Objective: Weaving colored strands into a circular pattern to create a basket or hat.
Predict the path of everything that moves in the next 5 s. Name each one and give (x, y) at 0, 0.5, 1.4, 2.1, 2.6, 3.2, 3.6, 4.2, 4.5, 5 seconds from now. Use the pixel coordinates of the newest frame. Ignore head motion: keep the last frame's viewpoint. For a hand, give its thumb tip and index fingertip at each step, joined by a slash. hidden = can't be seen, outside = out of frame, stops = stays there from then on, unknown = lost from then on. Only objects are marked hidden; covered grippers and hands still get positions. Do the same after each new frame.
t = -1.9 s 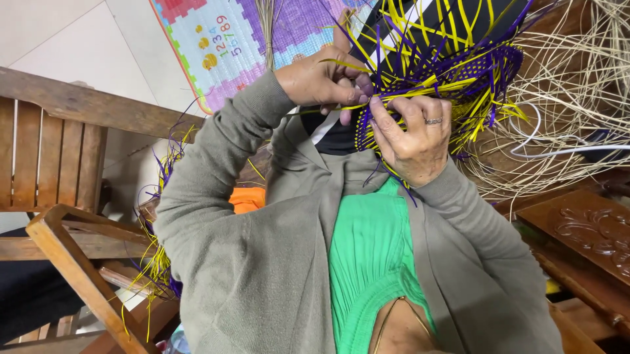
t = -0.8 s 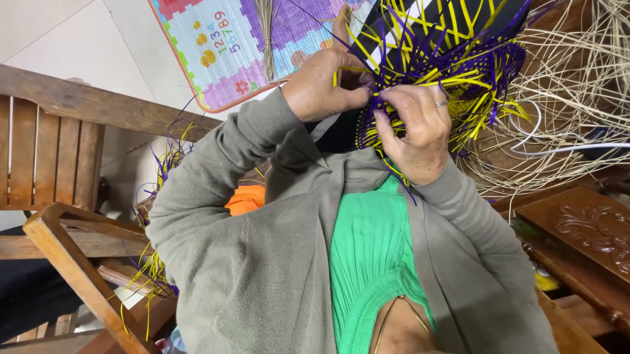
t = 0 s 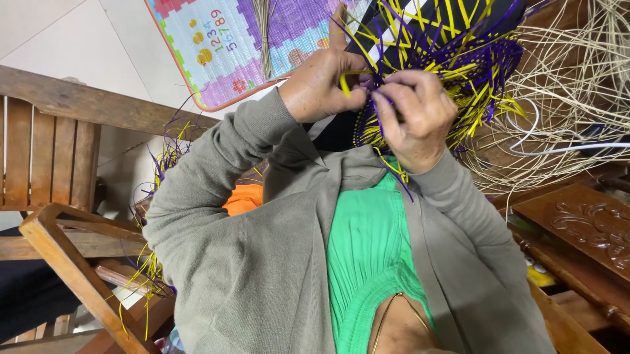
left hand: (358, 95)/(357, 92) (368, 100)/(357, 100) (359, 100)/(358, 101) (358, 96)/(356, 95) (355, 101)/(357, 94) (357, 94)/(354, 105) (361, 97)/(358, 102) (369, 98)/(361, 91) (366, 97)/(369, 95) (362, 93)/(362, 93)
right hand: (379, 93)/(383, 89) (384, 91)/(389, 86) (380, 102)/(371, 94) (380, 98)/(382, 88) (378, 97)/(378, 84) (381, 98)/(377, 90) (372, 110)/(370, 99) (375, 80)/(380, 81) (375, 89)/(374, 76) (364, 109)/(366, 110)

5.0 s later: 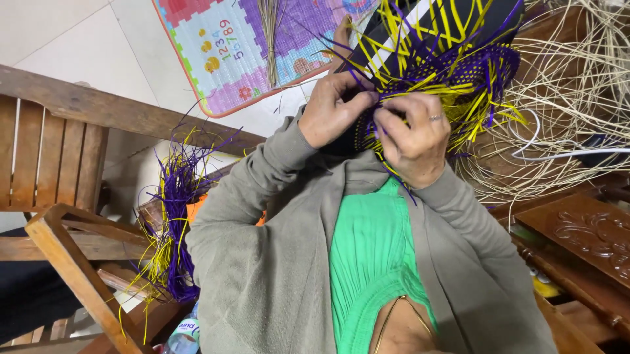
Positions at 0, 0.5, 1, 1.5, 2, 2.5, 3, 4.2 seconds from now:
purple and yellow woven disc with star pattern: (445, 88) (453, 93) (442, 11) outside outside outside outside (357, 51)
left hand: (372, 97)/(373, 97) (387, 106)/(380, 107) (335, 6)/outside outside outside (500, 29)/(510, 3) (361, 161)/(331, 121) (140, 268)/(109, 200)
right hand: (375, 112)/(377, 113) (389, 148)/(383, 143) (474, 136)/(477, 135) (491, 125)/(487, 123) (482, 39)/(516, 5) outside outside (414, 39)/(414, 25)

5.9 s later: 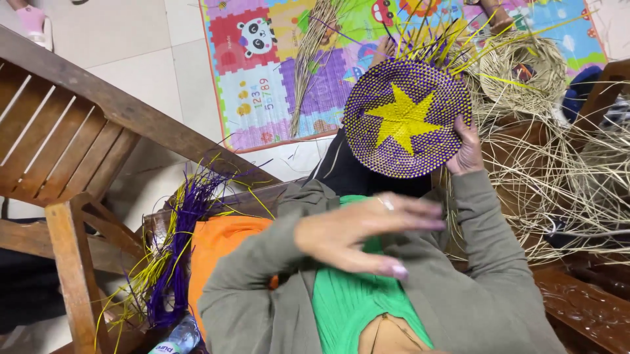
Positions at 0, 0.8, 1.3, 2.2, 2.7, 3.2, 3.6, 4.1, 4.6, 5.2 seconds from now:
purple and yellow woven disc with star pattern: (407, 118) (449, 75) (460, 55) (421, 76) (441, 76) (472, 86) (464, 81) (440, 74) (441, 85) (403, 94)
left hand: (390, 278)/(431, 228) (333, 275)/(345, 263) (305, 303)/(323, 281) (360, 161)/(366, 157) (470, 258)/(456, 249) (449, 273)/(438, 256) (457, 286)/(453, 269) (452, 258)/(453, 245) (385, 191)/(381, 181) (408, 151)/(399, 140)
right hand: (457, 120)/(454, 105) (511, 81)/(513, 65) (524, 63)/(519, 49) (483, 73)/(478, 60) (506, 69)/(505, 54) (532, 95)/(534, 80) (529, 90)/(537, 75) (508, 90)/(502, 71) (502, 107)/(509, 90) (465, 126)/(480, 110)

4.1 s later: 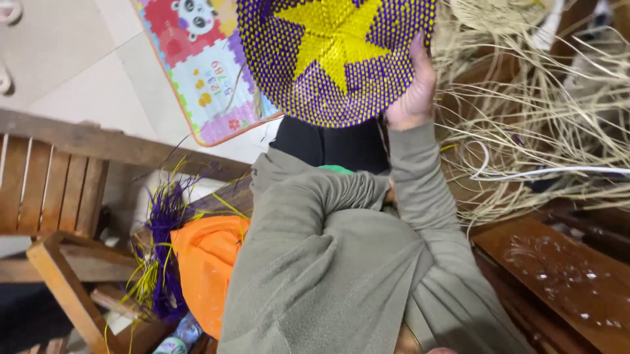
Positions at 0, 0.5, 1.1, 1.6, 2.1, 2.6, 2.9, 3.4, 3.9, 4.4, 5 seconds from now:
purple and yellow woven disc with star pattern: (335, 39) (327, 57) (295, 76) (277, 87) (302, 75) (307, 83) (296, 91) (268, 109) (268, 103) (270, 109) (271, 113)
left hand: (425, 223)/(426, 208) (338, 171)/(335, 161) (327, 135)/(315, 125) (313, 134)/(307, 129) (271, 142)/(269, 135) (252, 145)/(253, 135) (242, 139)/(249, 134) (193, 140)/(224, 113) (199, 137)/(224, 113) (207, 142)/(230, 125) (209, 143)/(231, 132)
right hand: (414, 37)/(401, 16) (403, 63)/(402, 43) (367, 97)/(373, 77) (351, 102)/(349, 82) (378, 88)/(380, 69) (376, 76)/(375, 54) (353, 89)/(349, 68) (306, 130)/(300, 109) (309, 126)/(305, 108) stops

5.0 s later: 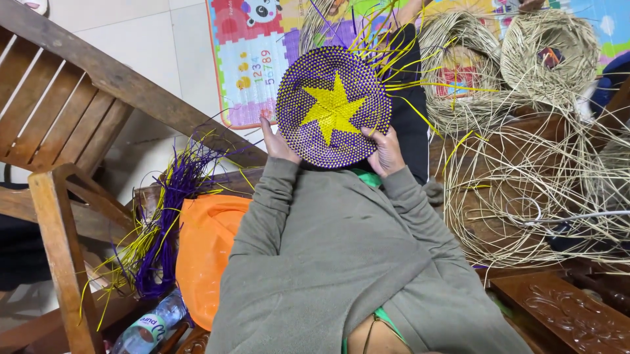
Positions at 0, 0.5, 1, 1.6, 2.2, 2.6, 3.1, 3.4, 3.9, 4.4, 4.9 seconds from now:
purple and yellow woven disc with star pattern: (334, 107) (336, 109) (337, 109) (336, 108) (349, 101) (489, 81) (479, 106) (440, 102) (444, 128) (432, 119) (391, 103)
left hand: (261, 116)/(286, 112) (263, 118)/(290, 112) (265, 120)/(293, 111) (268, 119)/(294, 108) (272, 120)/(297, 115) (325, 131)/(333, 133) (372, 175)/(372, 174) (352, 184)/(354, 188) (356, 171)/(362, 152) (360, 141)/(363, 138) (345, 135)/(335, 125)
right hand: (362, 130)/(368, 116) (363, 130)/(370, 119) (365, 130)/(371, 119) (363, 129)/(369, 119) (379, 125)/(387, 113) (495, 125)/(513, 124) (490, 135)/(497, 116) (425, 148)/(418, 115) (353, 183)/(379, 149) (368, 179)/(367, 163) (367, 166)/(364, 167)

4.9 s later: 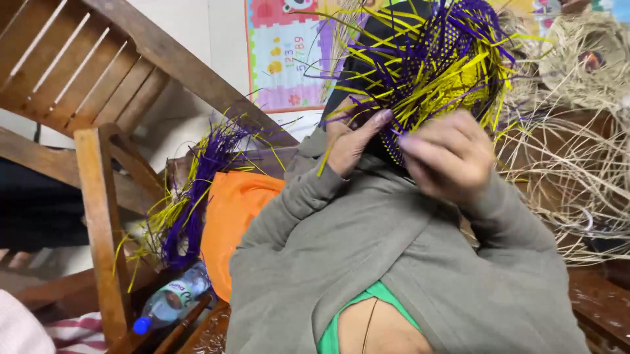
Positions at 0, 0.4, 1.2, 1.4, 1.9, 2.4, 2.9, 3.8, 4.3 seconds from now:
left hand: (386, 116)/(377, 106) (383, 121)/(377, 113) (377, 104)/(372, 108) (367, 114)/(366, 112) (374, 116)/(375, 119) (375, 124)/(379, 121) (377, 117)/(381, 111) (376, 110)/(380, 114) (375, 124)/(375, 120)
right hand: (410, 145)/(408, 143) (393, 116)/(387, 104) (370, 136)/(362, 138) (369, 142)/(369, 141) (383, 144)/(383, 127) (382, 109)/(379, 111) (392, 115)/(381, 121) (387, 143)/(383, 121) (388, 125)/(382, 112)

